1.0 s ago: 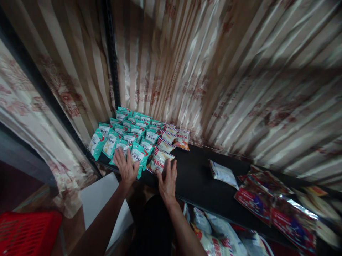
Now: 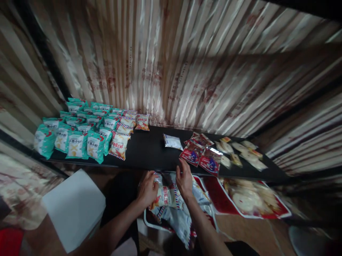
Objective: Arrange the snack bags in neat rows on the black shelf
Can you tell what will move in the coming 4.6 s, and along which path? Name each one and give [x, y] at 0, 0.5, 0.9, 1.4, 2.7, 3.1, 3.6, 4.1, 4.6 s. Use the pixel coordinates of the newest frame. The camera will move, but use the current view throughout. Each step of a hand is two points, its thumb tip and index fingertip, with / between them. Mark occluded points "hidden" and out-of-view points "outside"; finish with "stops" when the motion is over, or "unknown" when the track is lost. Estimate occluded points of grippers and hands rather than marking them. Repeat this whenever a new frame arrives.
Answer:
white snack bag with striped edges: [173, 142] [171, 141] [165, 147] [157, 147] [155, 134] [151, 127] [144, 122] [143, 124] [141, 127]
left hand: [156, 183]/[160, 178] [165, 163]/[169, 161] [161, 148]/[157, 147] [155, 146]/[153, 146] [154, 137]/[152, 135] [147, 133]/[144, 128] [144, 133]/[143, 127] [142, 132]/[141, 127] [155, 139]/[158, 137]
right hand: [179, 167]/[179, 159] [175, 150]/[174, 139] [172, 150]/[167, 144] [165, 150]/[161, 141] [158, 138]/[156, 137] [151, 132]/[153, 131] [145, 128]/[146, 127] [143, 126]/[144, 126] [165, 147]/[164, 143]

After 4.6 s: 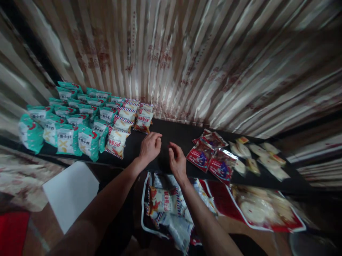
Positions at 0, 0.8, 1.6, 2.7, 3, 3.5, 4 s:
white snack bag with striped edges: [163, 202] [169, 197] [162, 152] [143, 121] stops
left hand: [159, 139]/[163, 136] [163, 208]/[166, 186] [155, 161]/[154, 150] [139, 136]/[139, 126] [140, 136]/[139, 127] [143, 141]/[143, 131] [174, 203]/[181, 201]
right hand: [171, 149]/[170, 144] [191, 200]/[191, 190] [164, 158]/[164, 154] [147, 129]/[147, 124] [146, 129]/[147, 123] [162, 147]/[163, 140] [204, 199]/[204, 189]

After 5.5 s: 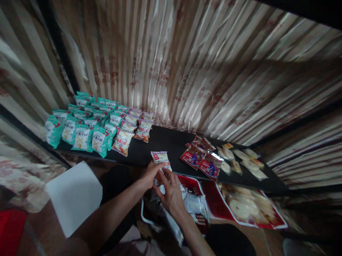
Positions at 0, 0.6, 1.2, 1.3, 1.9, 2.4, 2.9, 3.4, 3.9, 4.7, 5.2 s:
white snack bag with striped edges: [161, 163] [153, 149] [144, 134] stops
white snack bag with striped edges: hidden hidden hidden hidden hidden hidden [173, 186] [176, 188] [171, 185] [164, 179] [162, 177]
left hand: [165, 164]/[162, 162] [155, 149]/[154, 145] [145, 145]/[143, 138] [144, 144]/[143, 138] [144, 144]/[142, 138] [147, 151]/[148, 144] [171, 196]/[173, 187] [171, 199]/[171, 185] [159, 194]/[164, 185] [162, 197]/[168, 191] [167, 199]/[172, 194]
right hand: [157, 185]/[157, 171] [156, 153]/[155, 153] [145, 140]/[146, 139] unknown

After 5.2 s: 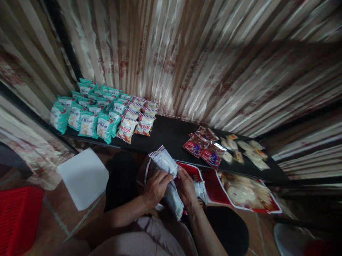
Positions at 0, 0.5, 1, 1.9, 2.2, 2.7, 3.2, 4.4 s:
white snack bag with striped edges: [165, 162] [176, 171] [167, 175] [155, 137] [148, 131] [145, 130] [144, 130] [144, 127]
left hand: [170, 182]/[174, 178] [165, 176]/[173, 169] [159, 166]/[168, 161] [149, 153]/[152, 143] [144, 150]/[144, 139] [141, 146]/[142, 136] [134, 146]/[134, 136] [131, 136]/[128, 126]
right hand: [178, 168]/[177, 166] [177, 170]/[177, 167] [180, 169]/[173, 169] [154, 143]/[156, 142] [146, 137]/[149, 136] [144, 137]/[148, 132] [142, 136]/[147, 133] [142, 130]/[151, 124]

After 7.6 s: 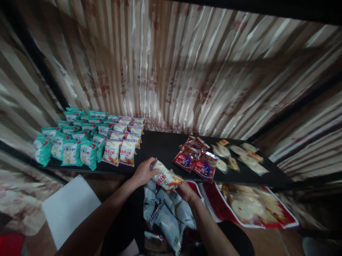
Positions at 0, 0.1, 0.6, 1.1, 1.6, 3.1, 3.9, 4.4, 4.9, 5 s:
white snack bag with striped edges: [167, 176] [164, 171] [159, 156] [157, 149] [157, 133] [149, 128] stops
white snack bag with striped edges: hidden hidden hidden hidden hidden hidden hidden [173, 198] [177, 202] [178, 202]
left hand: [159, 171]/[157, 165] [159, 166]/[158, 160] [160, 150]/[160, 146] [158, 144]/[159, 139] [155, 141]/[157, 137] [150, 140]/[151, 134] [171, 193]/[174, 185] [174, 213]/[167, 194] [178, 220]/[175, 198] [178, 222]/[177, 201]
right hand: [171, 168]/[164, 174] [173, 164]/[164, 170] [160, 157]/[159, 158] [157, 149]/[158, 149] [158, 136]/[158, 138] [152, 131]/[154, 128] [183, 189]/[183, 185] [181, 198]/[181, 196] [188, 197]/[186, 199] [188, 197]/[186, 199]

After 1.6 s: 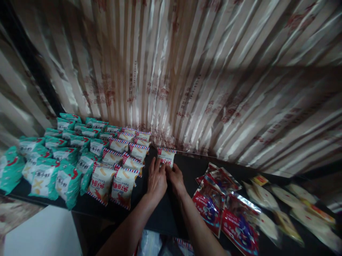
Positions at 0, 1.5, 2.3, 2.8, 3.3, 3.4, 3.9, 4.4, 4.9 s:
white snack bag with striped edges: [166, 159] [156, 148] [155, 151] stops
left hand: [163, 171]/[166, 164] [155, 164]/[158, 156] outside outside outside outside outside outside outside
right hand: [167, 163]/[166, 164] [158, 152]/[161, 147] outside outside outside outside outside outside outside

